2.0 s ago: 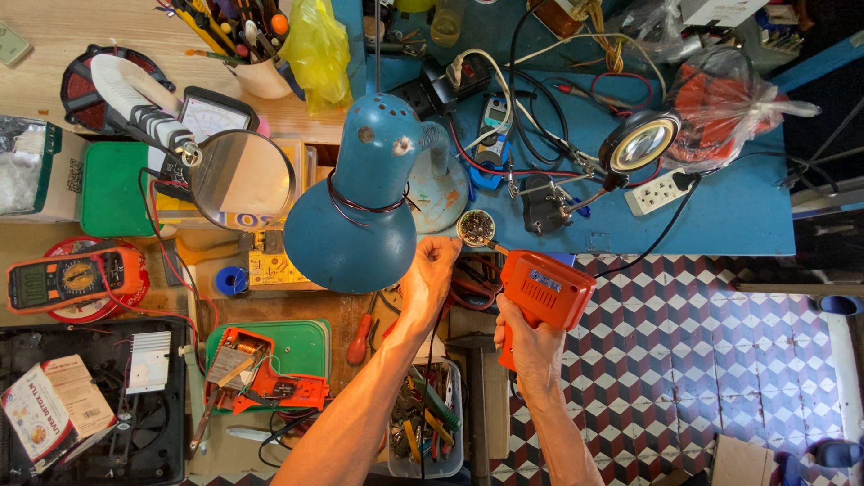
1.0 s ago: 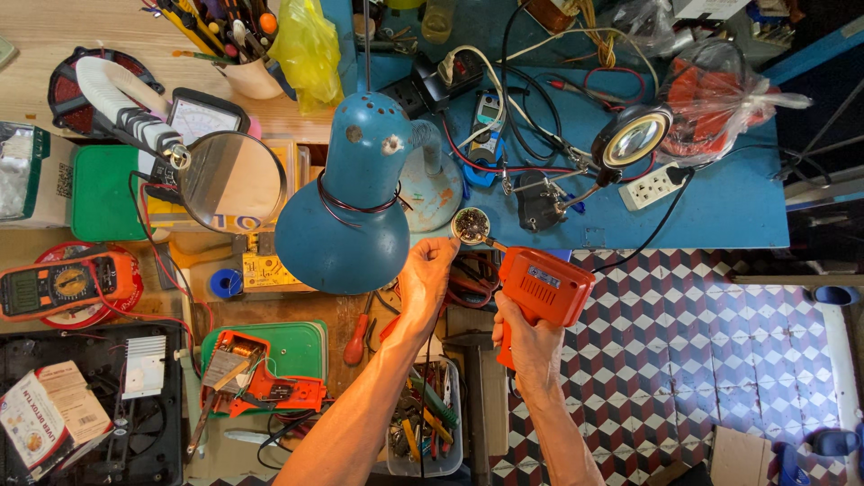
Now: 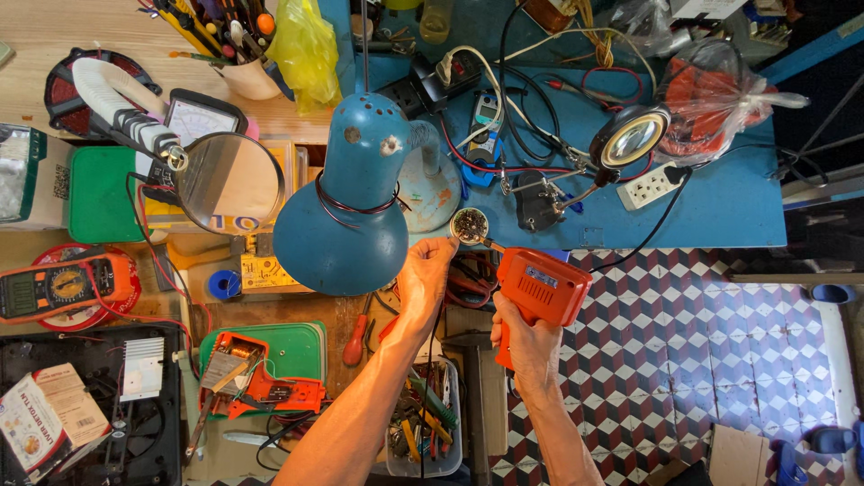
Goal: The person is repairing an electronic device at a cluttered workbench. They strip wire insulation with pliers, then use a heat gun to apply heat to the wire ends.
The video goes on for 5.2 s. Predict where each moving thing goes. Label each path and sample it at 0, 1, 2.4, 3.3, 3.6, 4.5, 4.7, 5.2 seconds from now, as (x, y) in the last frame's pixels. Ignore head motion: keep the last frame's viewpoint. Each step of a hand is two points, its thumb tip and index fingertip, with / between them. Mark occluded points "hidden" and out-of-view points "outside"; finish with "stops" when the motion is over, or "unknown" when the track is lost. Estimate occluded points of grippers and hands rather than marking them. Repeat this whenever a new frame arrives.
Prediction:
red-orange soldering gun: (539, 286) (539, 287) (548, 288) (546, 286) (550, 286) (671, 333) (569, 350) (462, 445)
black cable with stripped ends: (429, 346) (431, 346) (436, 342) (435, 342) (434, 343) (442, 448) outside outside
left hand: (453, 237)/(453, 249) (453, 238)/(454, 248) (450, 243)/(452, 248) (453, 241)/(455, 246) (453, 241)/(455, 246) (404, 358)/(410, 347) (338, 431)/(350, 415) outside/(289, 476)
right hand: (500, 297)/(503, 298) (499, 297)/(502, 298) (506, 297)/(506, 298) (503, 295)/(507, 296) (509, 293)/(511, 296) (642, 341)/(623, 340) (547, 363)/(532, 364) (444, 456)/(434, 456)

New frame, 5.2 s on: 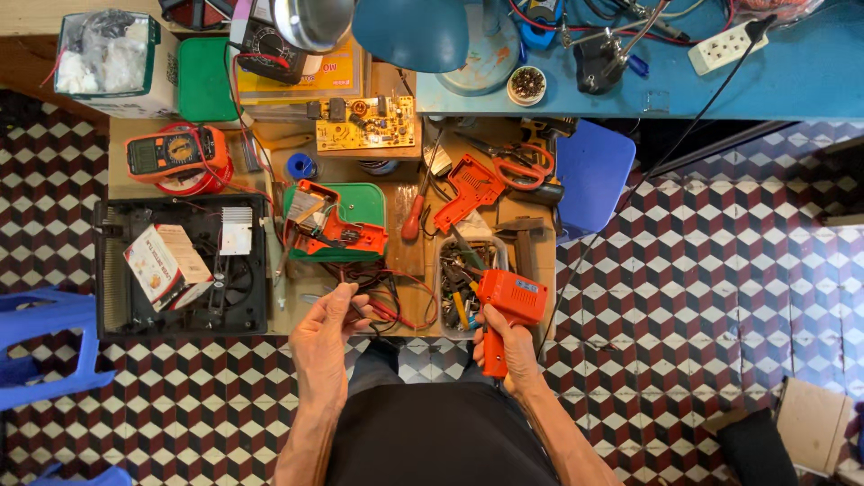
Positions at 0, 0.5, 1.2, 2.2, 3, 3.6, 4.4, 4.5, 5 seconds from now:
red-orange soldering gun: (509, 300) (463, 305) (412, 286) (416, 272) stops
black cable with stripped ends: (391, 321) (337, 339) (348, 326) (400, 332) (407, 295) (412, 315) stops
left hand: (338, 293)/(355, 289) (313, 315)/(334, 317) (344, 302)/(352, 301) (360, 245)/(377, 240) (390, 215)/(398, 216) (408, 265)/(415, 266) (401, 271)/(408, 272) stops
right hand: (492, 309)/(481, 320) (461, 291)/(445, 300) (403, 319)/(419, 301) (409, 257)/(393, 266) (403, 258)/(391, 273) (422, 252)/(420, 255) stops

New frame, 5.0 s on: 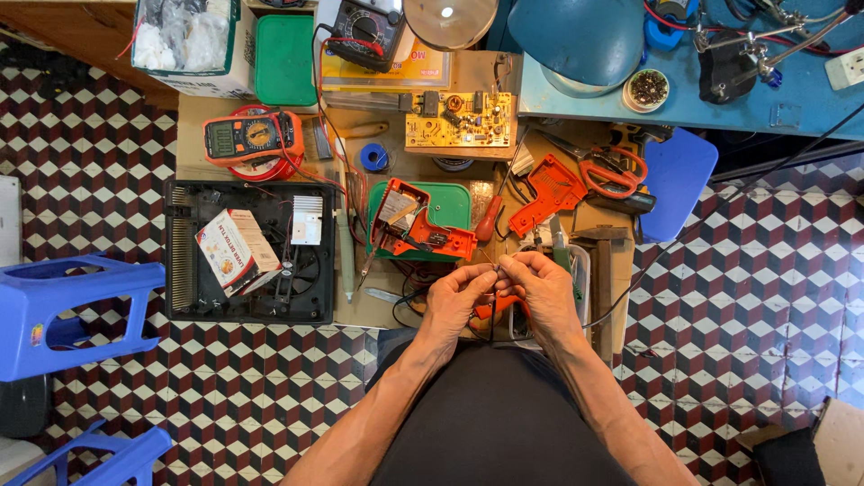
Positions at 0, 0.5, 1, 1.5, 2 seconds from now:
left hand: (490, 274)/(496, 271) (491, 268)/(496, 274) (491, 268)/(497, 273) (491, 269)/(497, 275) (437, 264)/(450, 266)
right hand: (510, 260)/(505, 263) (510, 265)/(504, 266) (514, 262)/(506, 265) (515, 263)/(505, 265) (469, 299)/(458, 303)

